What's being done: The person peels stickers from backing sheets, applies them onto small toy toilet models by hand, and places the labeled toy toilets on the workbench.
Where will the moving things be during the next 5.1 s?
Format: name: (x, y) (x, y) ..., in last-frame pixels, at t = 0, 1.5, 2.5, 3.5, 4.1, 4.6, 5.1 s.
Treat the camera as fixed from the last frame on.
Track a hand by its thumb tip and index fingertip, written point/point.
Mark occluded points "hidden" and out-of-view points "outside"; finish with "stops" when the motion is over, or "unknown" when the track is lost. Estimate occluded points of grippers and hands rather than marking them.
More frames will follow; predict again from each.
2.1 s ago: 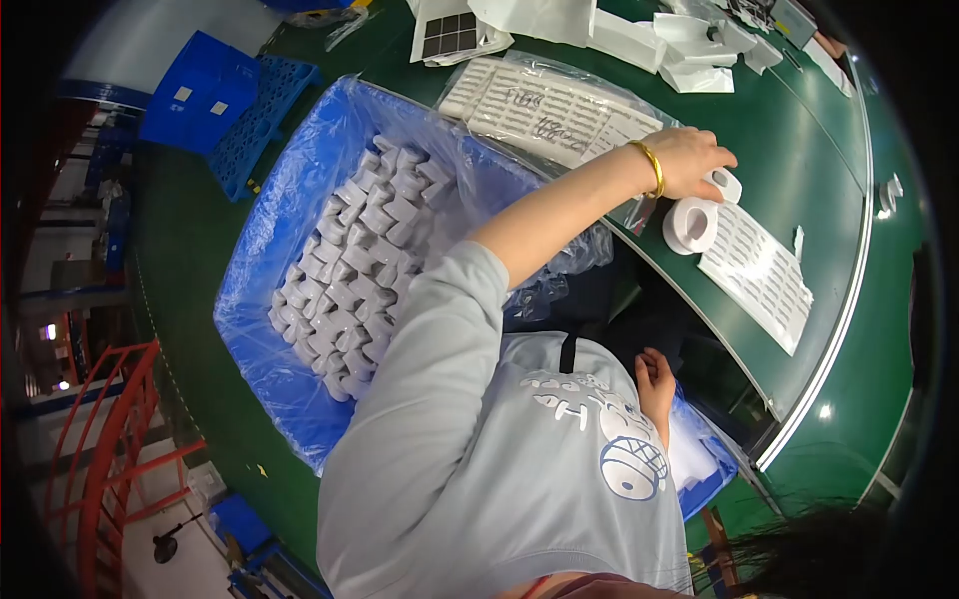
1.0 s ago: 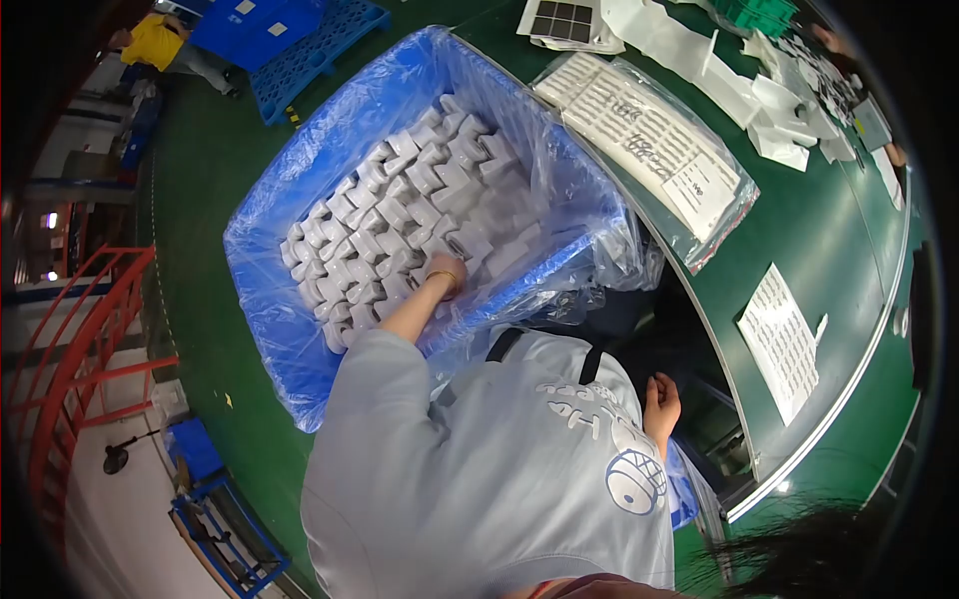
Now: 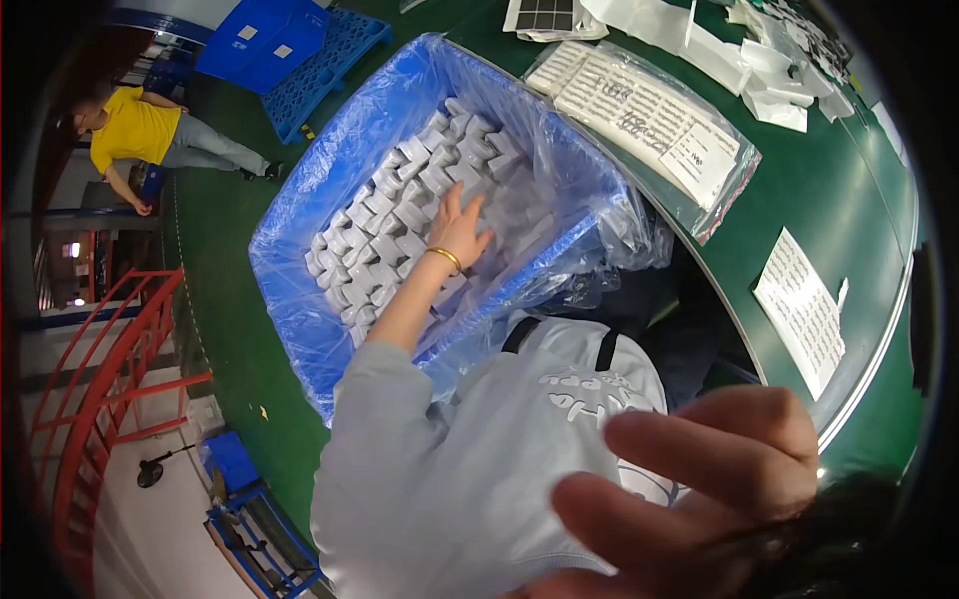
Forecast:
white toy toilet: (463, 244) (479, 256) (473, 256) hidden hidden hidden hidden
small clear logo sticker: hidden hidden hidden hidden (837, 366) (844, 370) (901, 384)
left hand: (488, 236)/(480, 199) (497, 261)/(494, 231) (493, 265)/(487, 240) (789, 344)/(799, 328) (819, 370)/(839, 344) stops
right hand: (599, 587)/(550, 567) (631, 590)/(632, 563) (599, 551)/(582, 550) (832, 406)/(834, 405) (834, 376)/(835, 377) (843, 380)/(841, 378) (896, 398)/(896, 393)

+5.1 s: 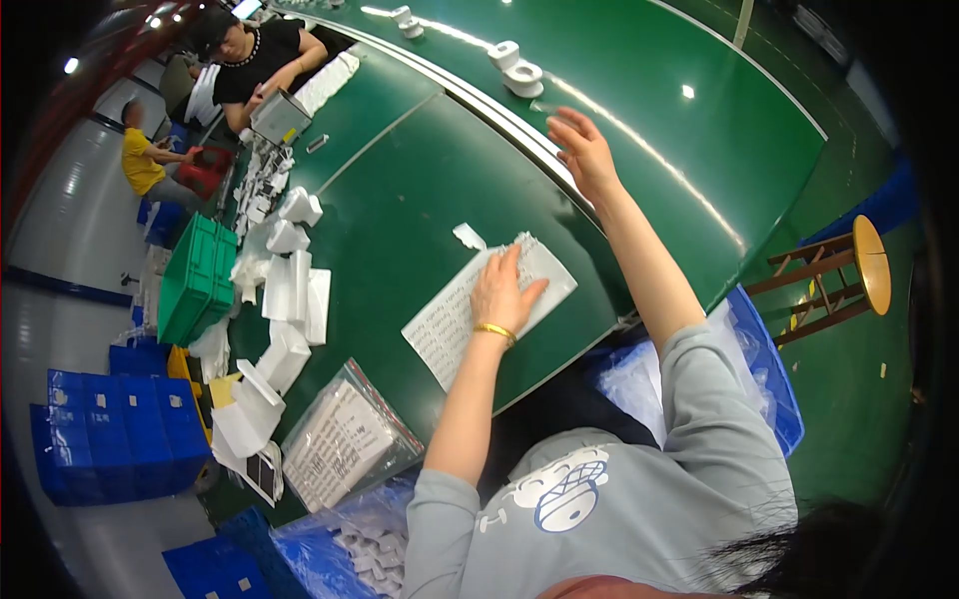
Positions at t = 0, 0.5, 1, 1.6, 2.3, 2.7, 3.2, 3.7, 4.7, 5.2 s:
white toy toilet: (515, 70) (522, 68) (490, 249) (493, 483) (508, 488) (506, 489) (505, 492) (505, 495) (495, 499) (389, 572)
small clear logo sticker: (541, 109) (559, 44) (570, 168) (496, 437) (485, 479) (484, 479) (483, 480) (488, 481) hidden hidden
left hand: (542, 284)/(517, 249) (542, 282)/(517, 244) (469, 305)/(399, 279) (460, 469)/(460, 450) (456, 476)/(473, 455) (455, 476)/(472, 456) (459, 479)/(472, 457) (477, 482)/(473, 459) (486, 480)/(470, 459) (380, 573)/(349, 563)
right hand: (557, 121)/(556, 110) (516, 86)/(559, 49) (507, 292)/(578, 192) (516, 424)/(505, 418) (501, 468)/(498, 469) (500, 470)/(499, 469) (498, 473)/(498, 470) (499, 474)/(498, 472) (515, 527)/(487, 459) (507, 495)/(494, 468)

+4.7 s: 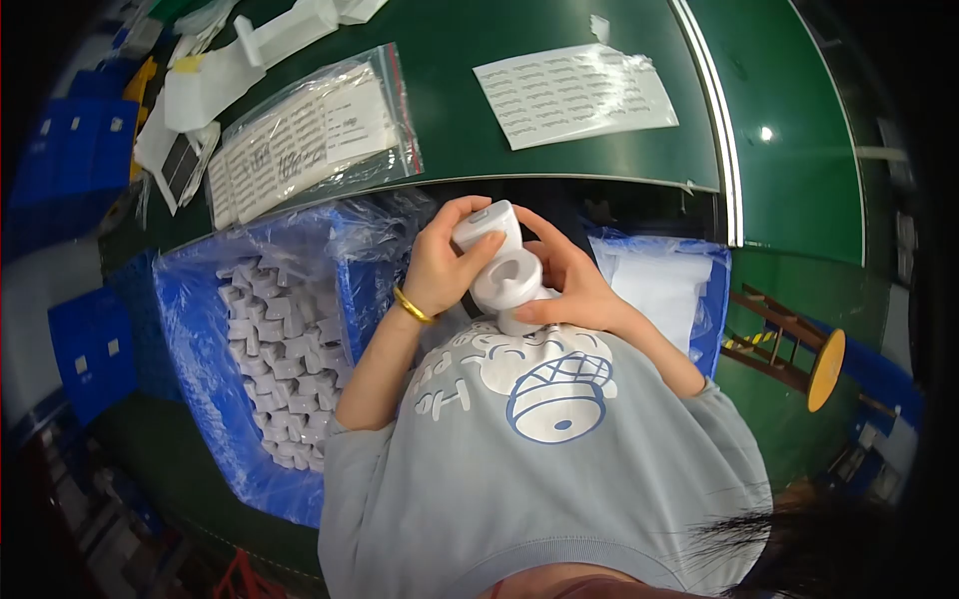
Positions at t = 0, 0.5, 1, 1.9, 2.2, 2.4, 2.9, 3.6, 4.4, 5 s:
white toy toilet: (502, 267) (300, 328) (290, 295) (296, 328) (296, 328) (296, 328) hidden hidden hidden hidden
white sticker backing sheet: (575, 94) (575, 94) (575, 94) (582, 71) (551, 90) (560, 84) (571, 90) (569, 110) (538, 120) (536, 128)
left hand: (503, 236)/(489, 204) (287, 323)/(246, 298) (289, 287)/(270, 274) (421, 269)/(385, 250) (577, 211)/(562, 190) (611, 174)/(592, 145) (590, 183)/(573, 149) (642, 86)/(637, 65) (625, 98)/(618, 87) (615, 87)/(602, 85)
right hand: (524, 311)/(515, 212) (524, 266)/(500, 236) (503, 279)/(499, 261) (624, 73)/(652, 71) (628, 78)/(652, 76) (631, 77)/(665, 69) (661, 108)/(680, 101) (666, 120)/(668, 105) (657, 110)/(665, 107) (644, 117)/(648, 113)

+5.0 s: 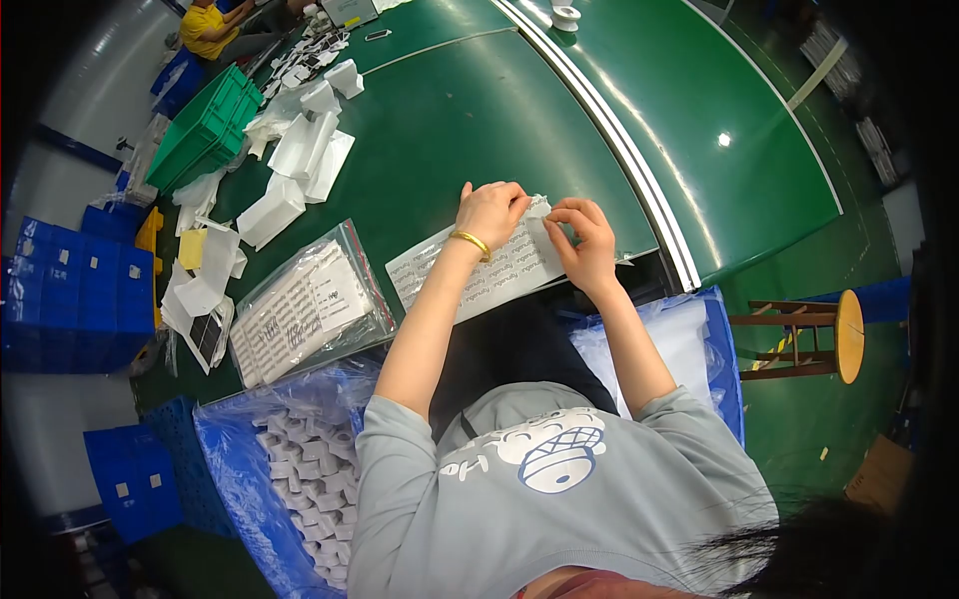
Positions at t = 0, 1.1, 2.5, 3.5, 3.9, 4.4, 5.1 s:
white toy toilet: (319, 99) (308, 88) (468, 394) (465, 403) (456, 397) (455, 404) (325, 417)
small clear logo sticker: (539, 217) (568, 166) (471, 370) (472, 375) (468, 374) (463, 372) hidden
left hand: (528, 202)/(519, 204) (321, 88)/(290, 83) (428, 353)/(467, 336) (463, 371)/(466, 343) (470, 367)/(454, 346) (455, 389)/(449, 354) (317, 435)/(331, 430)
right hand: (553, 223)/(555, 218) (585, 172)/(584, 167) (492, 367)/(490, 367) (497, 370)/(493, 353) (488, 431)/(479, 341) (492, 428)/(475, 348) (590, 259)/(589, 249)

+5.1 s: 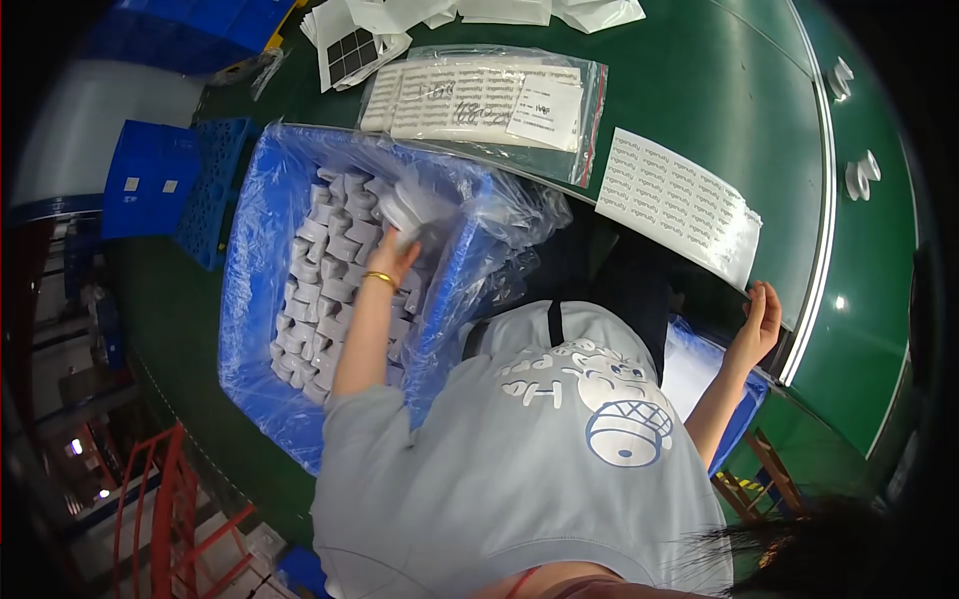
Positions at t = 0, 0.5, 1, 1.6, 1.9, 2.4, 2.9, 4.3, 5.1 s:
white toy toilet: (860, 175) (860, 175) (860, 175) (860, 175) (860, 175) (860, 175) (872, 227) (641, 317) (637, 320)
small clear logo sticker: hidden hidden hidden (757, 219) (758, 219) (808, 228) (892, 264) (650, 290) (646, 292)
left hand: (387, 221)/(401, 226) (406, 211)/(424, 222) (641, 187)/(642, 169) (740, 246)/(750, 208) (742, 248)/(755, 207) (748, 244)/(759, 192) (753, 210)/(766, 184) (635, 268)/(647, 254) (629, 264)/(644, 258)
right hand: (761, 291)/(763, 282) (752, 289)/(757, 281) (771, 265)/(776, 262) (764, 230)/(765, 229) (763, 229)/(765, 229) (817, 246)/(813, 241) (858, 216)/(888, 265) (670, 303)/(664, 300) (665, 302)/(661, 301)

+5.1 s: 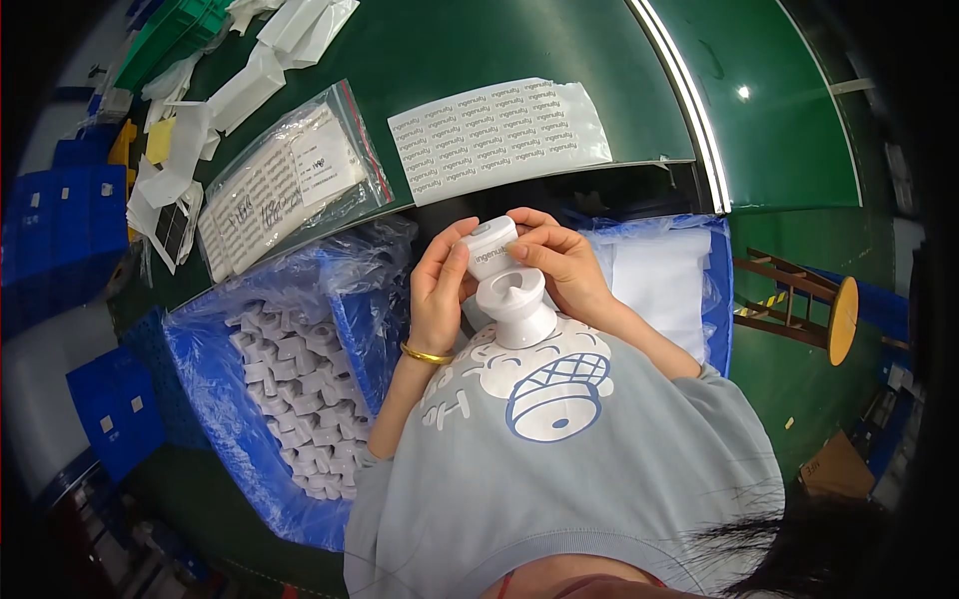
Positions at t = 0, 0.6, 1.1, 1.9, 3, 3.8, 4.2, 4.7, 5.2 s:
white toy toilet: (508, 282) (499, 286) (477, 292) (309, 472) (399, 484) (404, 490) (396, 487) (405, 485) (397, 484)
left hand: (457, 244)/(475, 223) (488, 263)/(473, 231) (487, 257)/(465, 234) (312, 461)/(288, 452) (417, 478)/(400, 478) (420, 479)/(404, 475) (414, 476)/(400, 479) (424, 481)/(407, 475) (414, 471)/(400, 476)
right hand: (518, 249)/(514, 250) (523, 250)/(516, 230) (505, 334)/(491, 237) (587, 133)/(616, 103) (573, 132)/(605, 105) (583, 122)/(620, 91) (587, 118)/(620, 88) (584, 120)/(614, 92) (586, 121)/(613, 93)

